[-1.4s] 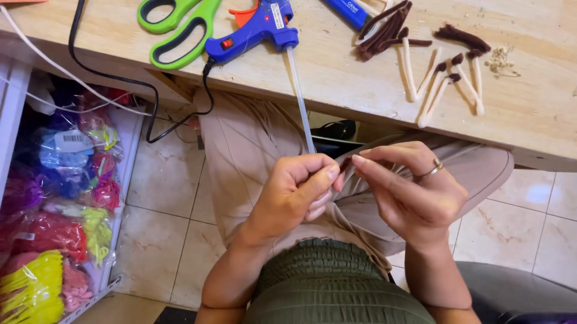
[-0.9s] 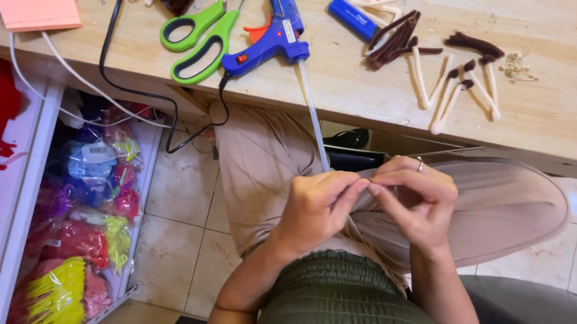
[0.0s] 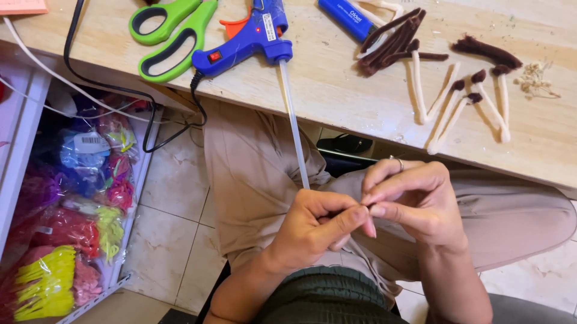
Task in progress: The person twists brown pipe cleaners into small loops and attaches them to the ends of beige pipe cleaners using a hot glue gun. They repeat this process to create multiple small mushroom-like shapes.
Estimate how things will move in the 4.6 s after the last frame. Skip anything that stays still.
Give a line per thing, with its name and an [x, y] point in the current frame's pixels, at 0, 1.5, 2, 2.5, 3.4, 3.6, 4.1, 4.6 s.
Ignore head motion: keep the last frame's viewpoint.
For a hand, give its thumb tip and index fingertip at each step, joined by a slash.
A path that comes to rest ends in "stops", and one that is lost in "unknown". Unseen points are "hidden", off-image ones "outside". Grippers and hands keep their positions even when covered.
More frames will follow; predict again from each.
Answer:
brown pipe cleaner coil: [368, 208] [368, 170] [379, 173] [383, 151] [383, 144] [387, 155] [393, 149] [402, 169]
left hand: [363, 213]/[371, 232] [356, 169]/[362, 196] [373, 165]/[372, 160] [369, 163]/[377, 155] [386, 151]/[372, 160] [391, 132]/[386, 139] [389, 159]/[390, 145] [379, 162]/[395, 165]
right hand: [370, 211]/[368, 200] [392, 170]/[378, 157] [386, 178]/[381, 176] [388, 153]/[391, 151] [395, 145]/[383, 139] [396, 158]/[391, 158] [409, 167]/[395, 156] [416, 171]/[403, 163]

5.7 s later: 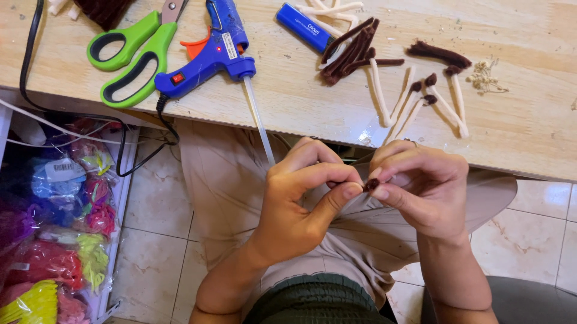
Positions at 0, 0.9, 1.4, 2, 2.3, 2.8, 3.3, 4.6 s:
brown pipe cleaner coil: [370, 185] [368, 205] [358, 198] [361, 190] [366, 197] [363, 196] [350, 184] [360, 170]
left hand: [359, 183]/[361, 182] [362, 205]/[363, 220] [349, 201]/[356, 199] [351, 181]/[349, 181] [355, 189]/[354, 188] [356, 191]/[357, 192] [347, 184]/[346, 186] [348, 172]/[352, 165]
right hand: [373, 191]/[380, 180] [367, 218]/[374, 189] [360, 202]/[368, 186] [362, 191]/[366, 186] [375, 196]/[371, 189] [371, 194]/[373, 194] [359, 187]/[354, 185] [359, 175]/[368, 161]

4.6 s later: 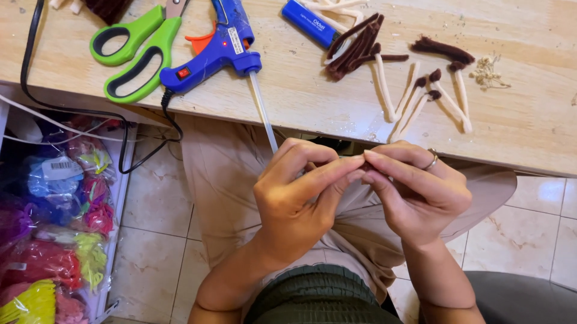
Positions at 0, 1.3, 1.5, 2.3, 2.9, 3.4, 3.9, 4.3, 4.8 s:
brown pipe cleaner coil: [366, 165] [367, 171] [363, 170] [356, 171] [364, 160] [367, 173] [357, 175] [357, 171] [361, 172]
left hand: [356, 167]/[360, 159] [357, 169]/[357, 167] [354, 167]/[354, 167] [348, 170]/[351, 170] [350, 170]/[358, 163] [348, 178]/[358, 169] [358, 178]/[352, 176] [353, 173]/[357, 170] [356, 177]/[360, 178]
right hand: [364, 171]/[374, 157] [368, 177]/[376, 166] [358, 178]/[372, 166] [354, 186]/[363, 162] [364, 159]/[371, 155] [367, 175]/[376, 169] [359, 177]/[365, 174] [359, 169]/[364, 171] [363, 175]/[366, 179]

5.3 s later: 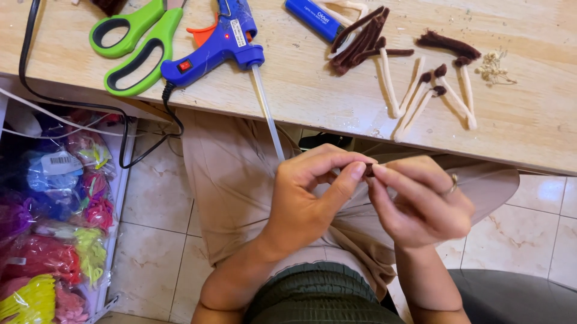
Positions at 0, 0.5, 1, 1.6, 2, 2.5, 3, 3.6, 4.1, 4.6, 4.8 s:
brown pipe cleaner coil: [369, 170] [382, 168] [383, 164] [381, 153] [381, 157] [382, 157] [383, 157] [393, 162] [498, 188] [478, 188] [473, 183]
blue hot glue gun: [227, 38] [227, 37] [232, 55] [281, 198] [297, 201] [298, 202] [301, 201] [287, 180] [245, 38] stops
bent beige pipe cleaner: [395, 106] [395, 106] [395, 106] [395, 106] [395, 106] [395, 106] [395, 106] [395, 106] [395, 106] [415, 66] [412, 74]
left hand: [361, 166]/[373, 166] [229, 86]/[208, 34] [226, 88]/[209, 43] [291, 257]/[282, 199] [313, 248]/[290, 202] [317, 246]/[286, 207] [321, 248]/[285, 207] [320, 209]/[274, 174] [244, 71]/[228, 20] [385, 105]/[392, 102] [379, 111]/[376, 109]
right hand: [372, 170]/[383, 166] [386, 173]/[385, 162] [386, 166]/[384, 161] [386, 162]/[385, 141] [385, 167]/[381, 147] [388, 164]/[384, 149] [388, 164]/[386, 149] [400, 168]/[399, 154] [510, 195]/[508, 185] [489, 194]/[485, 184] [479, 188]/[481, 179]

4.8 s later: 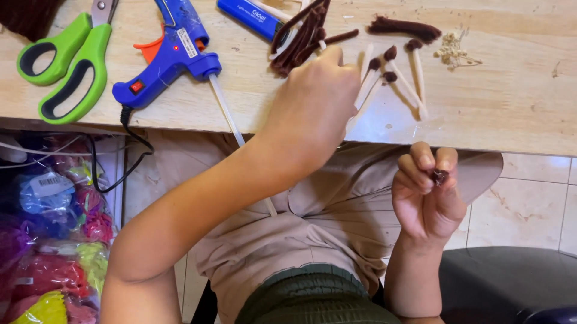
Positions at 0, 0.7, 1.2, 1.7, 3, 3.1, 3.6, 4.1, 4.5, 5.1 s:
brown pipe cleaner coil: [438, 176] [393, 172] [391, 173] [383, 163] [378, 103] [378, 106] [375, 106] [371, 113] [368, 121] [362, 122]
bent beige pipe cleaner: [365, 63] [344, 87] [299, 106] [284, 85] [304, 120] [307, 121] [279, 93] [290, 180] [306, 179] [307, 188]
short straight brown pipe cleaner: [337, 39] [329, 36] [305, 81] [310, 132] [322, 101] [321, 103] [315, 101] [306, 94] stops
left hand: [340, 105]/[334, 104] [323, 113]/[322, 96] [287, 113]/[296, 105] [287, 80]/[301, 70] [303, 111]/[321, 84] [302, 105]/[314, 86] [310, 85]/[302, 87] [312, 131]/[326, 125] [330, 127]/[332, 129] [328, 136]/[326, 143]
right hand: [445, 182]/[446, 172] [397, 180]/[407, 166] [396, 183]/[404, 171] [388, 173]/[394, 160] [382, 114]/[388, 106] [381, 117]/[390, 108] [380, 116]/[386, 109] [374, 122]/[383, 113] [370, 133]/[380, 120] [367, 129]/[375, 122]

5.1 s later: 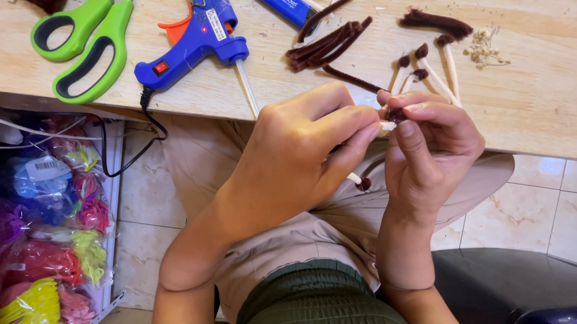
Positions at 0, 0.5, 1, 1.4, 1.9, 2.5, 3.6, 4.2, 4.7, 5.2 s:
brown pipe cleaner coil: [396, 114] [396, 113] [398, 118] [403, 119] [405, 116] [405, 116] [395, 158] [376, 193] [378, 195] [391, 184]
bent beige pipe cleaner: [352, 177] [358, 175] [389, 125] [395, 125] [397, 124] [398, 122] [376, 187] [339, 236] [340, 240] [370, 226]
left hand: [373, 125]/[367, 132] [374, 119]/[363, 132] [382, 126]/[377, 131] [389, 131]/[381, 141] [390, 135]/[383, 131] [393, 134]/[388, 125] [374, 165]/[376, 153] [362, 191]/[379, 191] [364, 194]/[379, 191] [373, 186]/[375, 185]
right hand: [402, 122]/[409, 115] [391, 131]/[409, 112] [394, 126]/[413, 124] [400, 126]/[420, 121] [402, 124]/[413, 123] [403, 120]/[411, 125] [381, 183]/[406, 159] [505, 216]/[475, 194] [410, 210]/[413, 205] [389, 191]/[414, 165]

